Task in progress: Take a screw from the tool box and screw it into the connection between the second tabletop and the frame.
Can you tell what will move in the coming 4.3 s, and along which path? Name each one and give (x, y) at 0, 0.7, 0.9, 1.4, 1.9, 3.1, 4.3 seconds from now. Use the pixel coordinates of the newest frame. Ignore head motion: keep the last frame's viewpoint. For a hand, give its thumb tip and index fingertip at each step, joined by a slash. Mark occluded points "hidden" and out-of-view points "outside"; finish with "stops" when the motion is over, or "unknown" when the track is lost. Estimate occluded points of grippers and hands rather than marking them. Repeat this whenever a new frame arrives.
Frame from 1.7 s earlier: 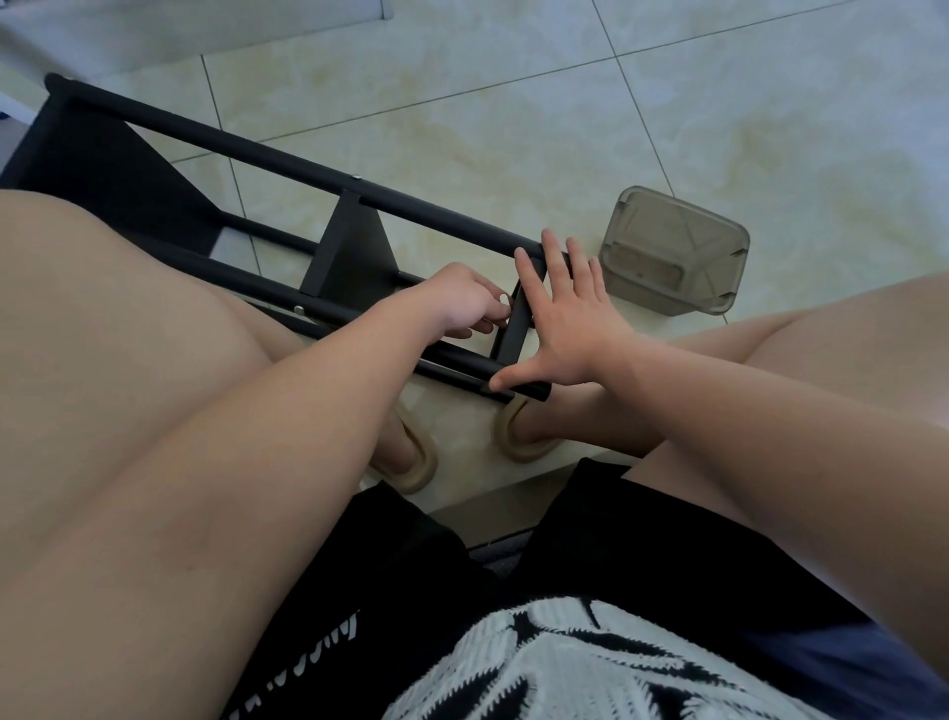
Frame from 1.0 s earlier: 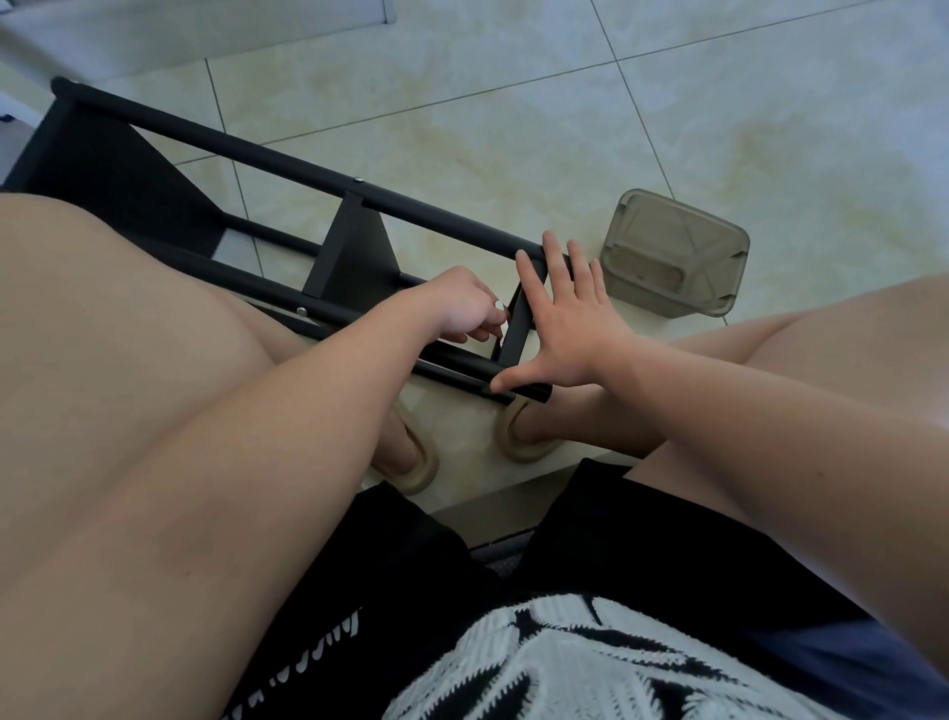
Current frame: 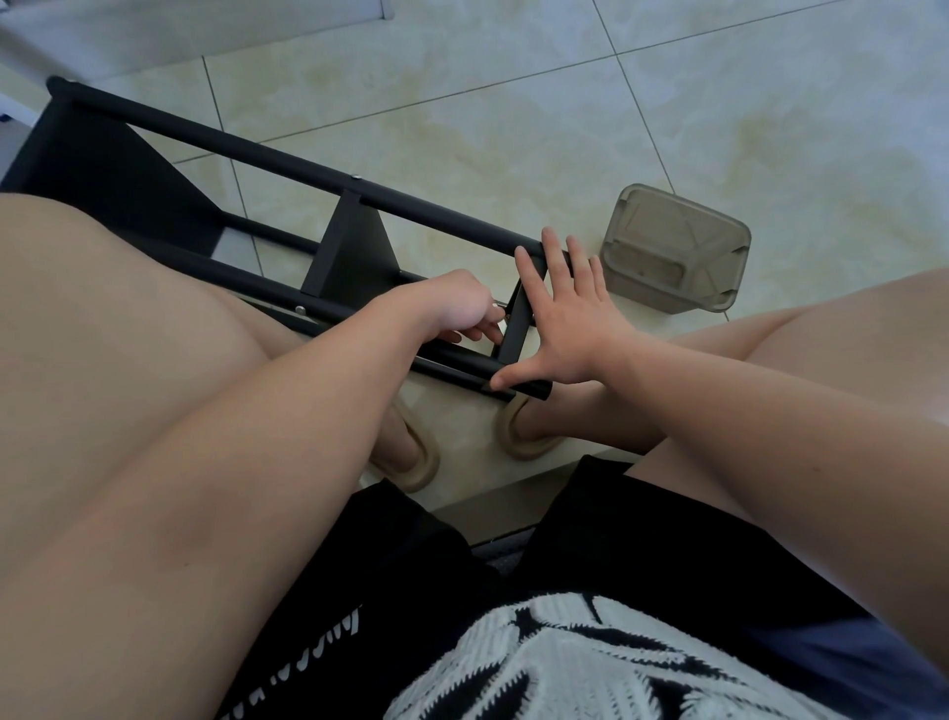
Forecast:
small silver wrench: (498, 310) (495, 332) (494, 334) (491, 344) (488, 329) (503, 314) (494, 332)
left hand: (499, 309)/(499, 322) (484, 322)/(492, 335) (480, 327)/(488, 340) (480, 341)/(482, 348) (481, 325)/(489, 332) (500, 304)/(503, 319) (478, 325)/(489, 339)

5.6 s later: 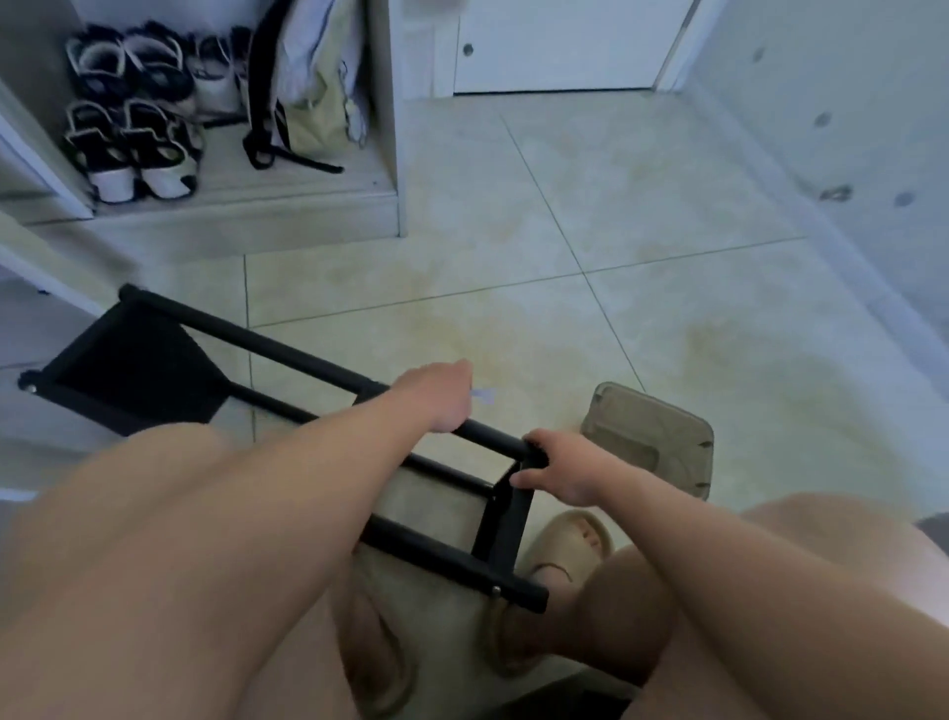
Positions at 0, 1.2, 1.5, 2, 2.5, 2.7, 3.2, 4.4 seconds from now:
black three-tier shelf rack: (348, 438) (380, 311) (383, 325) stops
small silver wrench: (480, 393) (449, 354) (441, 391) (444, 408) (478, 406) (482, 398) (484, 387) (481, 385)
left hand: (453, 395)/(458, 393) (434, 351)/(431, 356) (429, 385)/(425, 389) (436, 402)/(436, 409) (468, 404)/(473, 401) (476, 392)/(477, 392) (486, 383)/(487, 388) (484, 386)/(483, 387)
right hand: (510, 479)/(524, 450) (485, 398)/(501, 365) (482, 426)/(492, 390) (466, 418)/(487, 350) stops

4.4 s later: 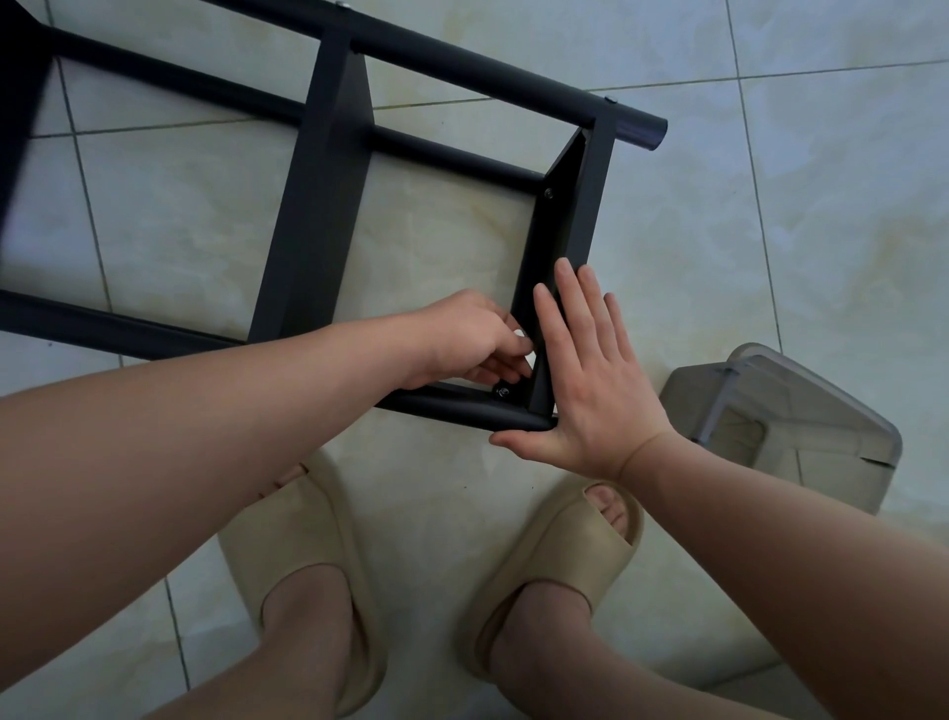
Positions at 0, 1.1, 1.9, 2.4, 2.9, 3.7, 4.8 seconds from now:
small silver wrench: (525, 346) (523, 363) (518, 388) (511, 369) (530, 336) (525, 343) (524, 354)
left hand: (529, 345)/(527, 352) (514, 354)/(522, 363) (507, 395)/(505, 398) (504, 358)/(513, 360) (536, 347)/(530, 330) (535, 351)/(530, 342) (523, 350)/(530, 357)

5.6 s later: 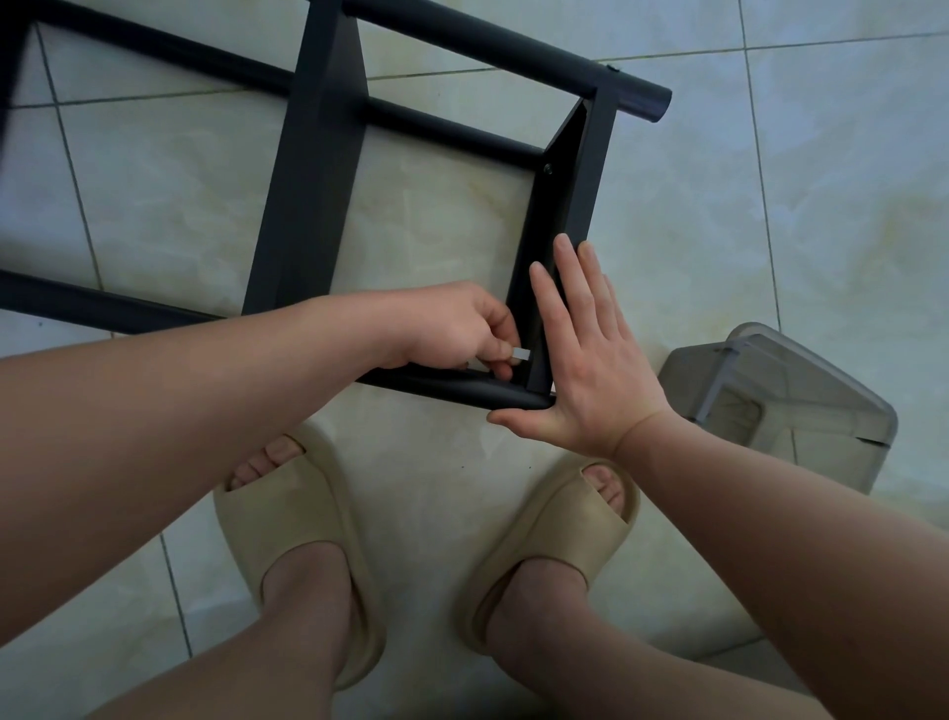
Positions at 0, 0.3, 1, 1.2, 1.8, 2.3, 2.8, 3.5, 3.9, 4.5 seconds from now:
small silver wrench: (517, 353) (517, 362) (513, 356) (519, 321) (524, 324) (526, 321) (521, 331) (522, 340) (517, 349) (513, 359)
left hand: (508, 353)/(518, 362) (511, 365)/(513, 370) (511, 346)/(520, 349) (525, 332)/(531, 336) (535, 323)/(534, 330) (535, 325)/(538, 334) (526, 330)/(528, 340) (514, 334)/(527, 341) (505, 343)/(513, 352) (497, 362)/(507, 371)

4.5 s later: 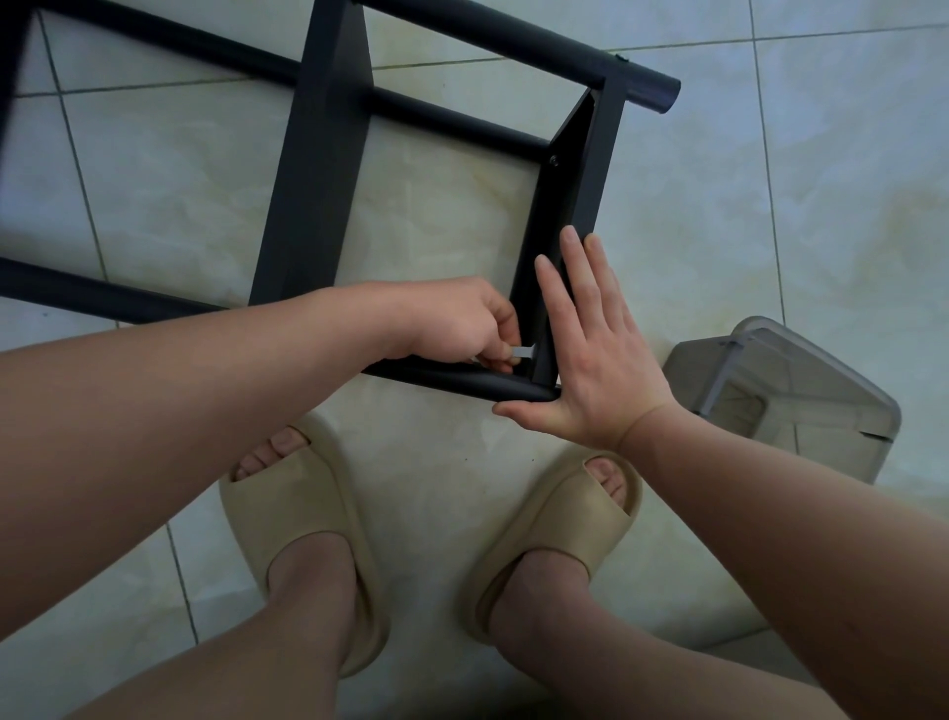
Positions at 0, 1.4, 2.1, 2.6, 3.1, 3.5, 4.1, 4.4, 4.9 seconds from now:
black three-tier shelf rack: (313, 157) (299, 203) (214, 297) (137, 622) (184, 678) (191, 662) (201, 658) stops
small silver wrench: (519, 352) outside (431, 62) (375, 565) (391, 645) (401, 627) (508, 664) (570, 667) (571, 649)
left hand: (503, 354)/(512, 364) outside (397, 96)/(385, 111) (304, 591)/(306, 609) (350, 661)/(339, 667) (370, 631)/(353, 653) (489, 658)/(489, 674) (558, 651)/(567, 669) (590, 647)/(581, 614)
right hand: (493, 389)/(549, 257) (573, 138)/(623, 16) (555, 324)/(646, 201) (579, 704)/(627, 622) outside/(598, 707) outside/(669, 602) outside/(664, 543) outside/(660, 543) outside/(657, 545)

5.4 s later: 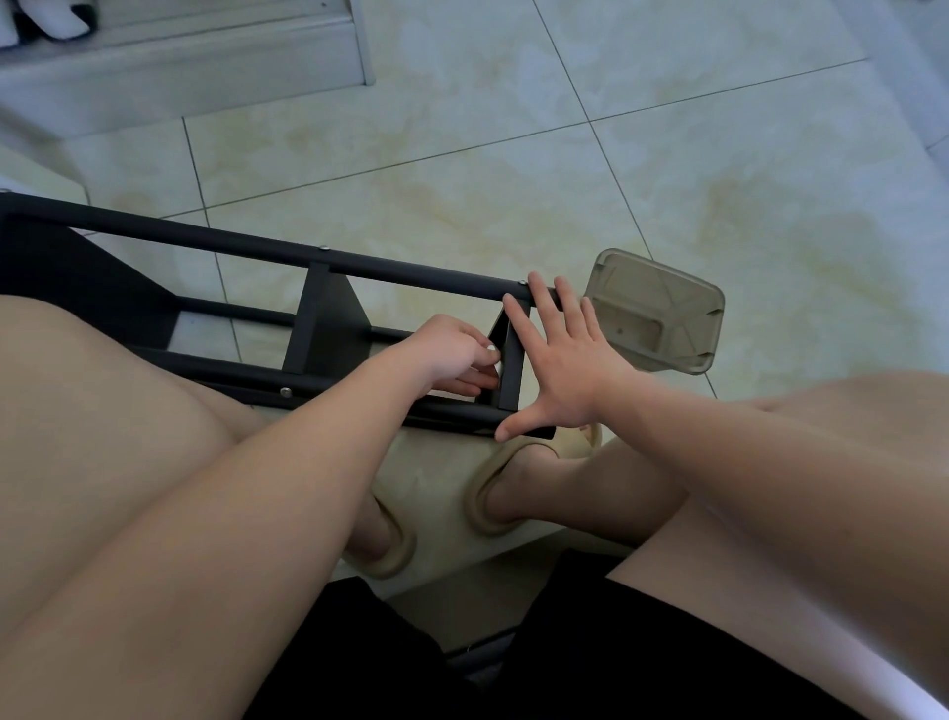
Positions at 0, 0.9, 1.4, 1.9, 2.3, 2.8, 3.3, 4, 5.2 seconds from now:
small silver wrench: (494, 358) (495, 363) (493, 370) (490, 379) (488, 384) (489, 394) (484, 388) (491, 359) (489, 374)
left hand: (498, 353)/(492, 350) (498, 354)/(495, 356) (486, 359)/(490, 368) (476, 366)/(484, 376) (474, 380)/(480, 391) (475, 395)/(479, 402) (480, 378)/(487, 382) (494, 357)/(492, 365) (479, 367)/(491, 376)

